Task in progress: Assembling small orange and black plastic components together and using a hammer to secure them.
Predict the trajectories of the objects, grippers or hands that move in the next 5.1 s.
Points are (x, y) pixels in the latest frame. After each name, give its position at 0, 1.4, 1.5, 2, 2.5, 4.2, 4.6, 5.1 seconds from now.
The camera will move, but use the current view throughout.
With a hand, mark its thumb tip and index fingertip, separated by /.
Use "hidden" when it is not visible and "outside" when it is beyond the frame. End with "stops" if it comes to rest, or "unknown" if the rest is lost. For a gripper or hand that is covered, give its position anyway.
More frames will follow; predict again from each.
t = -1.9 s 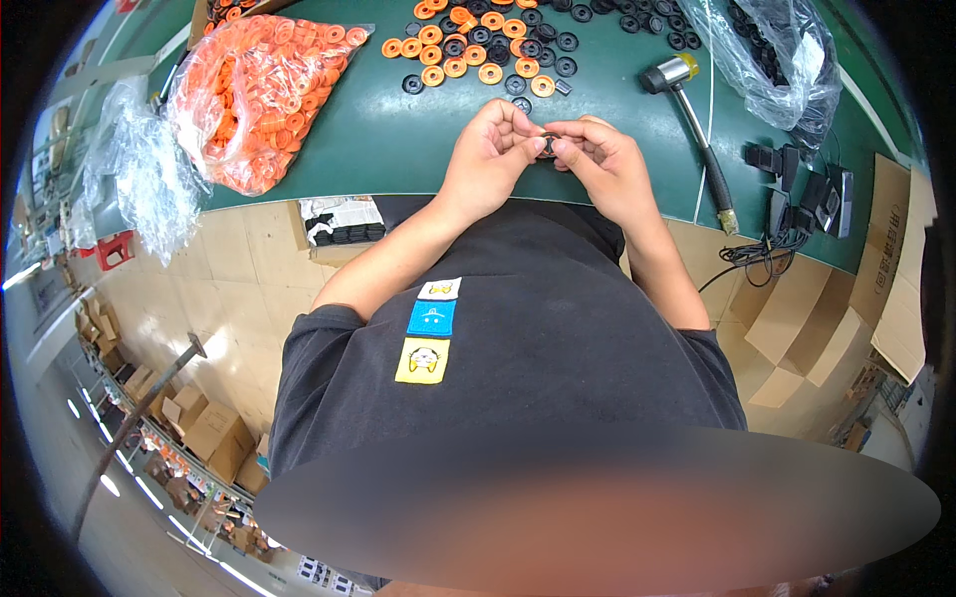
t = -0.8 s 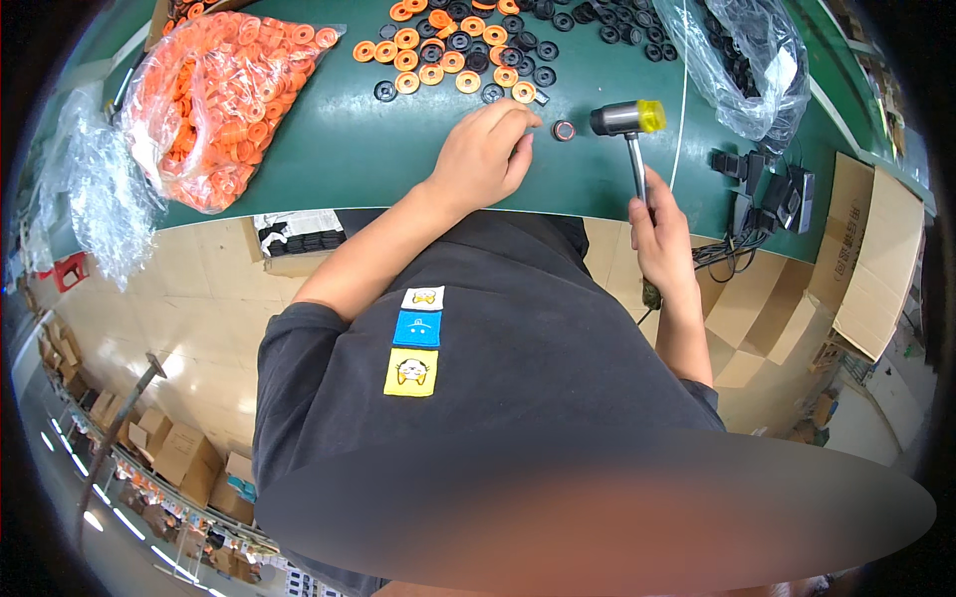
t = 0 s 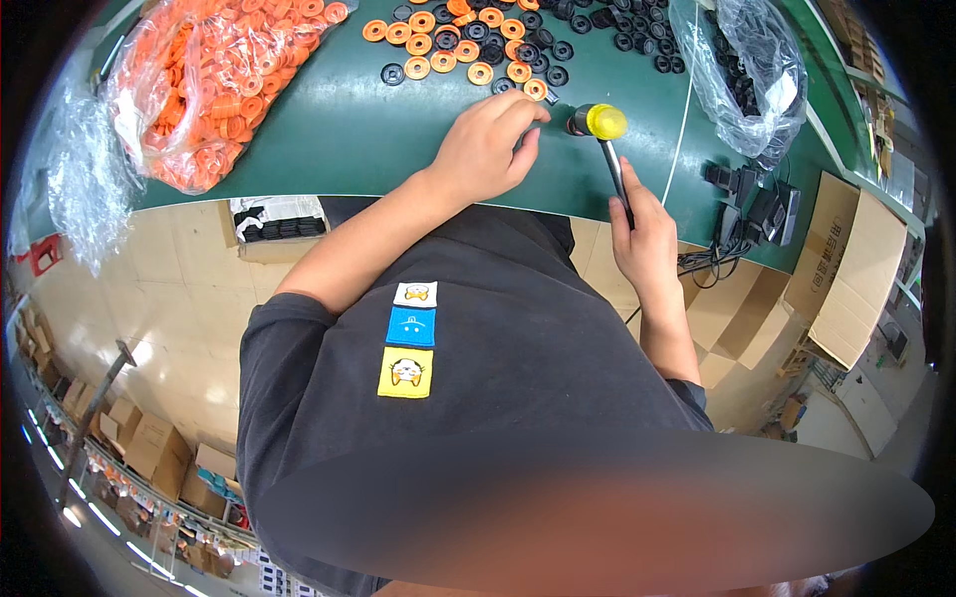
mallet with yellow and black head: (611, 160) (622, 165) (630, 162) (690, 144) stops
left hand: (533, 132)/(540, 119) (575, 145)/(591, 97) (575, 140)/(594, 95) outside (462, 24)/(458, 14) (511, 74)/(516, 41) (509, 68)/(517, 38) (503, 70)/(511, 42)
right hand: (615, 201)/(622, 158) (611, 199)/(620, 165) (611, 194)/(619, 161) (630, 136)/(641, 106) (517, 69)/(522, 39) (529, 78)/(528, 42) (530, 76)/(539, 38) (530, 79)/(533, 46)

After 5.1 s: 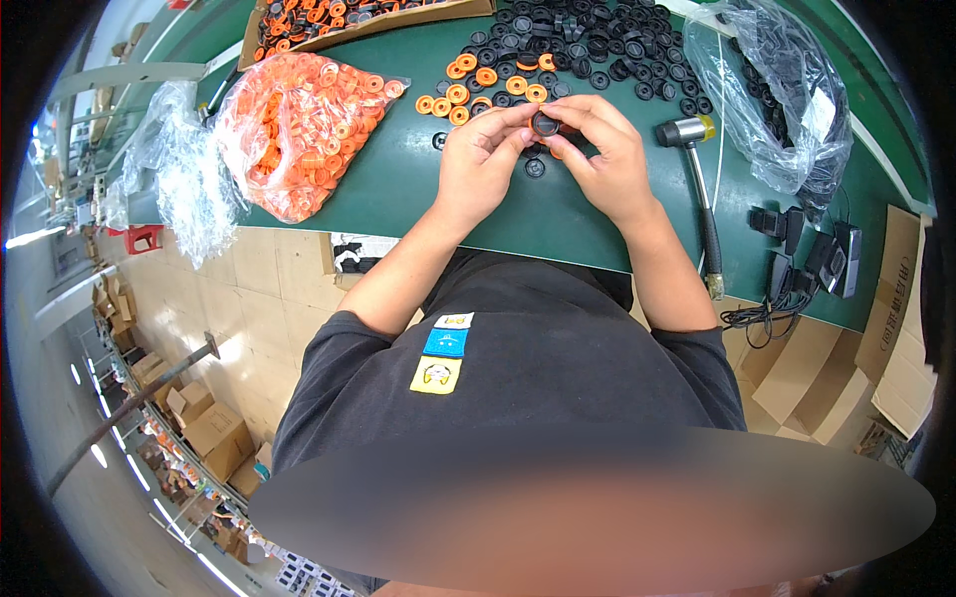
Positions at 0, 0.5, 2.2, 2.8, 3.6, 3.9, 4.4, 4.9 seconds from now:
mallet with yellow and black head: (699, 185) (699, 185) (699, 185) (699, 185) (688, 213) (686, 231) (661, 225) (669, 208)
black plastic cap: (545, 122) (543, 127) (542, 127) (541, 135) (634, 171) (632, 162) stops
left hand: (528, 133)/(534, 106) (526, 134)/(534, 109) (534, 126)/(536, 110) (536, 132)/(534, 116) (629, 166)/(634, 159) (615, 131)/(620, 125) (615, 123)/(618, 116) (611, 117)/(614, 109)
right hand: (552, 139)/(546, 109) (548, 141)/(546, 114) (545, 139)/(543, 109) (544, 135)/(539, 120) (670, 254)/(680, 222) (671, 261)/(672, 231) (657, 270)/(671, 229) (656, 260)/(673, 223)

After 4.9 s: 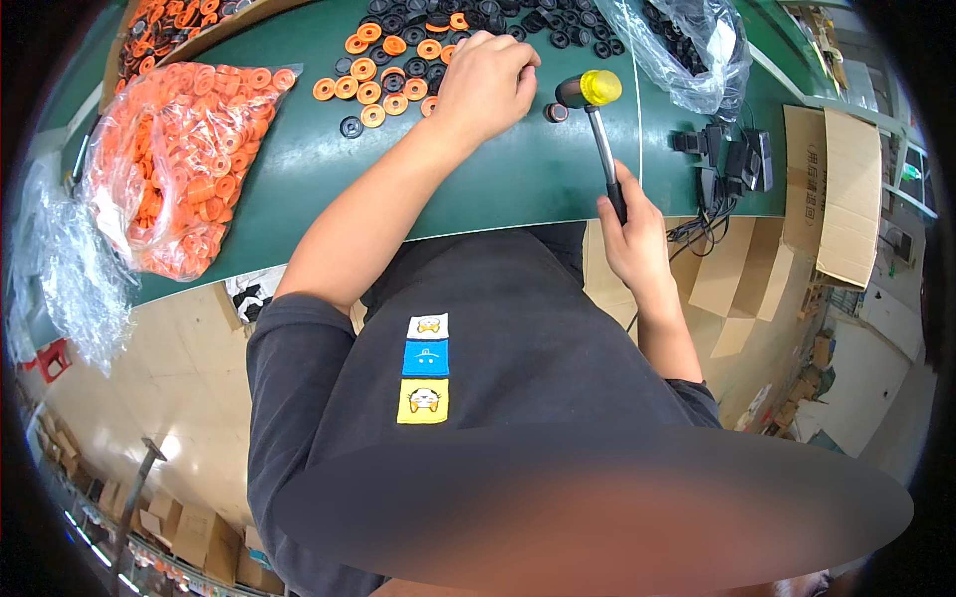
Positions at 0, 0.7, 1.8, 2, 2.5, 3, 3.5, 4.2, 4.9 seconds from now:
mallet with yellow and black head: (605, 149) (595, 169) (632, 137) stops
black plastic cap: hidden hidden hidden hidden (504, 88) (521, 64) (517, 65) (514, 70) (509, 73)
orange plastic disc: hidden hidden (561, 115) (528, 98) outside outside (533, 7) (540, 15) (552, 16)
left hand: (529, 71)/(530, 63) (543, 109)/(554, 88) outside (479, 124)/(484, 101) (482, 64)/(487, 48) (491, 75)/(491, 49) (497, 78)/(496, 54) (489, 78)/(498, 61) (489, 78)/(496, 63)
right hand: (601, 202)/(609, 162) (600, 217)/(608, 181) (811, 379)/(864, 384) (730, 341)/(760, 348) (500, 104)/(497, 82) (511, 86)/(520, 57) (508, 83)/(515, 51) (501, 89)/(513, 53) (497, 91)/(514, 60)

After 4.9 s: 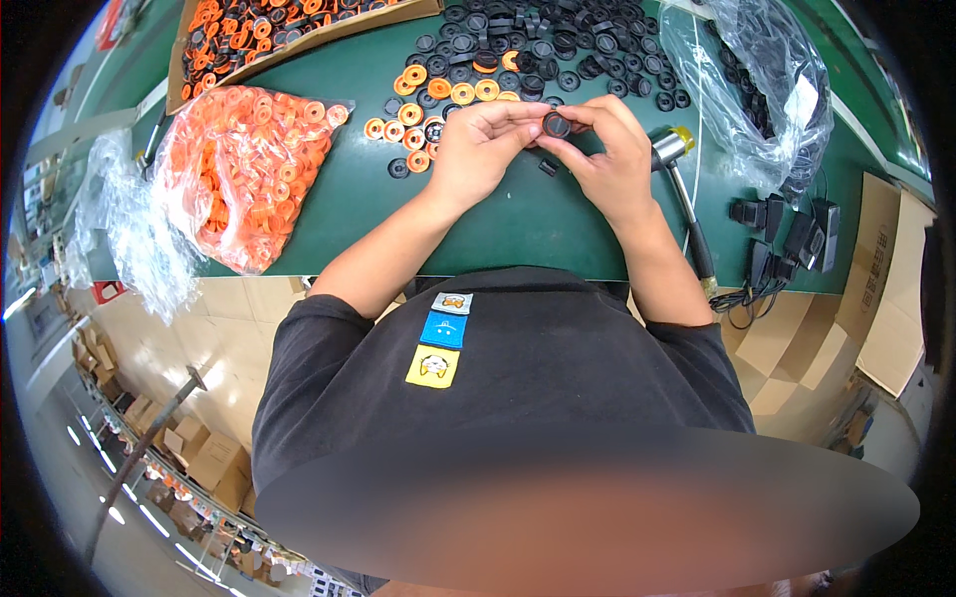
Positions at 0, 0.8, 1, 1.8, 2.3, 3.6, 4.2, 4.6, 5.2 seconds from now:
mallet with yellow and black head: (684, 199) (684, 199) (684, 199) (684, 199) (684, 199) (630, 208) (619, 224) (628, 215) (672, 202)
black plastic cap: (556, 125) (549, 123) (547, 122) (543, 126) (556, 133) (572, 165) (572, 165) hidden hidden
orange plastic disc: (548, 125) hidden hidden (561, 130) (554, 153) hidden hidden hidden hidden
left hand: (537, 127)/(547, 109) (528, 127)/(535, 105) (530, 127)/(534, 105) (532, 126)/(510, 104) (547, 132)/(546, 116) (544, 132)/(550, 112) (545, 131)/(551, 112) (577, 182)/(583, 149) outside
right hand: (543, 142)/(561, 112) (539, 142)/(551, 111) (539, 143)/(549, 111) (546, 127)/(537, 111) (559, 136)/(558, 116) (634, 242)/(640, 204) (628, 254)/(630, 219) (632, 246)/(635, 211) (627, 182)/(631, 154)

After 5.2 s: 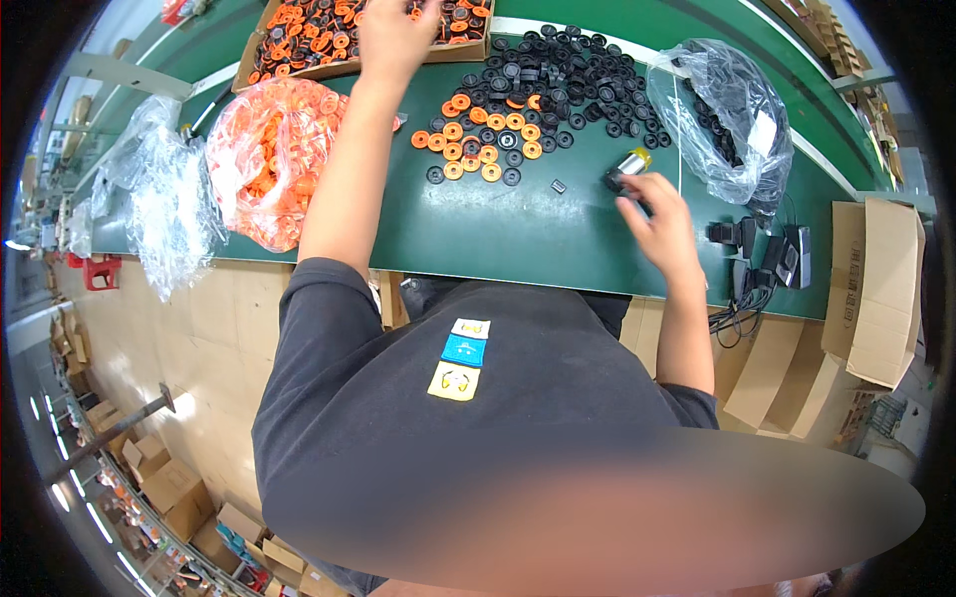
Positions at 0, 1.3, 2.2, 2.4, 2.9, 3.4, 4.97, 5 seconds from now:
left hand: (441, 4)/outside (545, 153)/(555, 123) stops
right hand: (621, 204)/(624, 181) (548, 153)/(555, 131) (559, 148)/(564, 119) (558, 149)/(565, 119) (557, 154)/(564, 129) stops

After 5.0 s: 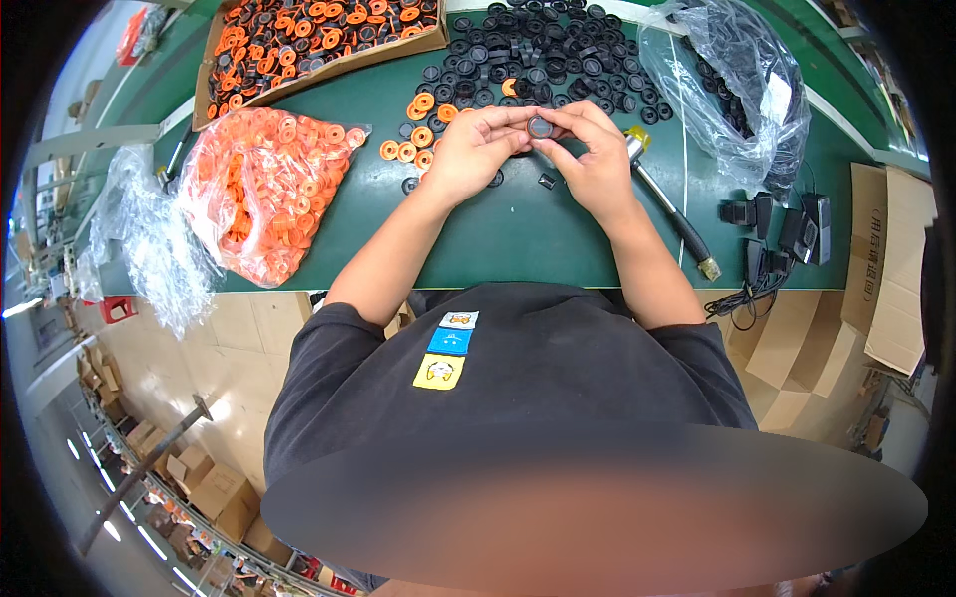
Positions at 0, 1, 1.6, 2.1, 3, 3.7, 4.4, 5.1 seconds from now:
mallet with yellow and black head: (663, 199) (663, 199) (663, 199) (663, 199) (643, 236) (617, 216) (643, 229) (674, 188)
black plastic cap: (541, 127) (537, 131) (536, 131) (537, 134) (575, 181) (575, 181) hidden hidden
left hand: (527, 136)/(539, 109) (529, 132)/(539, 115) (529, 128)/(528, 110) (532, 130)/(531, 114) (550, 149)/(552, 135) (545, 141)/(549, 125) (579, 201)/(587, 171) (458, 56)/(453, 40)
right hand: (538, 144)/(539, 112) (537, 148)/(535, 116) (538, 131)/(536, 114) (539, 133)/(535, 120) (639, 267)/(633, 240) (627, 245)/(625, 204) (640, 257)/(643, 224) (581, 182)/(577, 151)

